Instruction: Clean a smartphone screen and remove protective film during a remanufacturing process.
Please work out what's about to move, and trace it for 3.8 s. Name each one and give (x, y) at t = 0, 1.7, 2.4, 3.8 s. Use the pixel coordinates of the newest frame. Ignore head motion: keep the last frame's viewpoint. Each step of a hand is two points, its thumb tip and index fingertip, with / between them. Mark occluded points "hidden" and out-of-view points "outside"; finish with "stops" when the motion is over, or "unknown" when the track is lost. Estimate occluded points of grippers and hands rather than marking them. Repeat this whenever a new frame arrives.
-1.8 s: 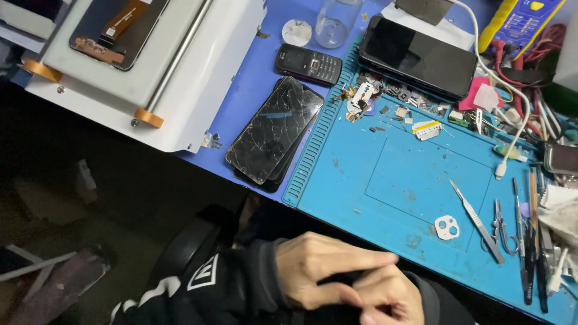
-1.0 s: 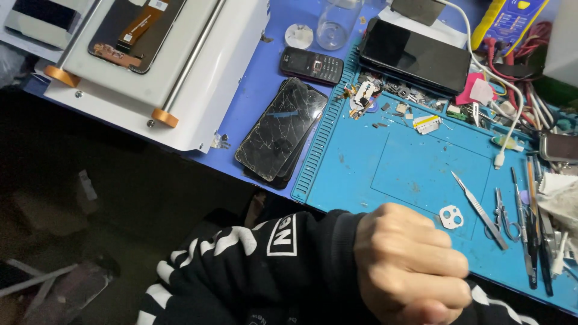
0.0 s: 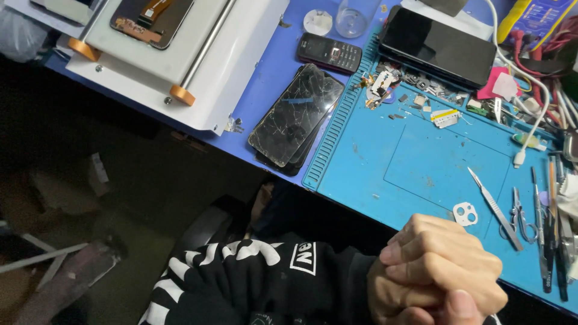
cracked phone screen: (296, 114) (296, 114) (296, 114) (302, 102)
left hand: (443, 276)/(461, 243) (526, 279)/(525, 157) (400, 183)/(401, 142) (290, 131)/(256, 77)
right hand: (440, 323)/(402, 271) outside (526, 232)/(509, 165) (416, 211)/(411, 201)

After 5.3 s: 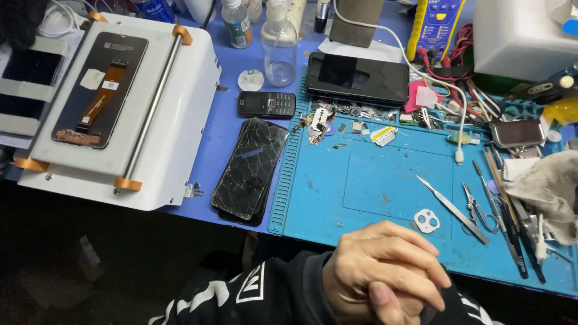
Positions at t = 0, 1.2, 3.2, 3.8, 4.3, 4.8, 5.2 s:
small metal plate with holes: (426, 220) (436, 207) (456, 166) stops
off-white cleaning cloth: (547, 191) (547, 191) (440, 231) (350, 197) (314, 220) (324, 240) (354, 273)
left hand: (420, 290)/(434, 305) (374, 240)/(363, 240) (394, 251)/(383, 197) (318, 263)/(329, 251) (312, 261)/(318, 255) (307, 265)/(305, 271) (314, 280)/(306, 269)
right hand: (345, 301)/(334, 262) (430, 212)/(447, 197) (453, 271)/(455, 250) (382, 203)/(342, 185) (355, 226)/(311, 217) (356, 261)/(319, 248) (387, 280)/(374, 264)

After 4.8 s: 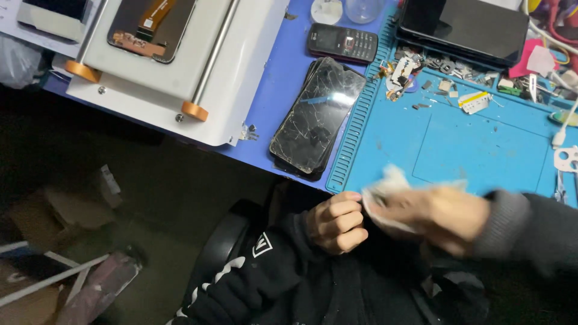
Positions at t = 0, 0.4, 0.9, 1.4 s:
off-white cleaning cloth: (396, 200) (444, 236) (393, 227) (322, 259)
left hand: (361, 225)/(364, 229) (378, 238)/(381, 225) (370, 229)/(380, 213) (314, 272)/(313, 259)
right hand: (410, 231)/(373, 211) (458, 252)/(446, 235) (388, 259)/(387, 239) (341, 283)/(343, 258)

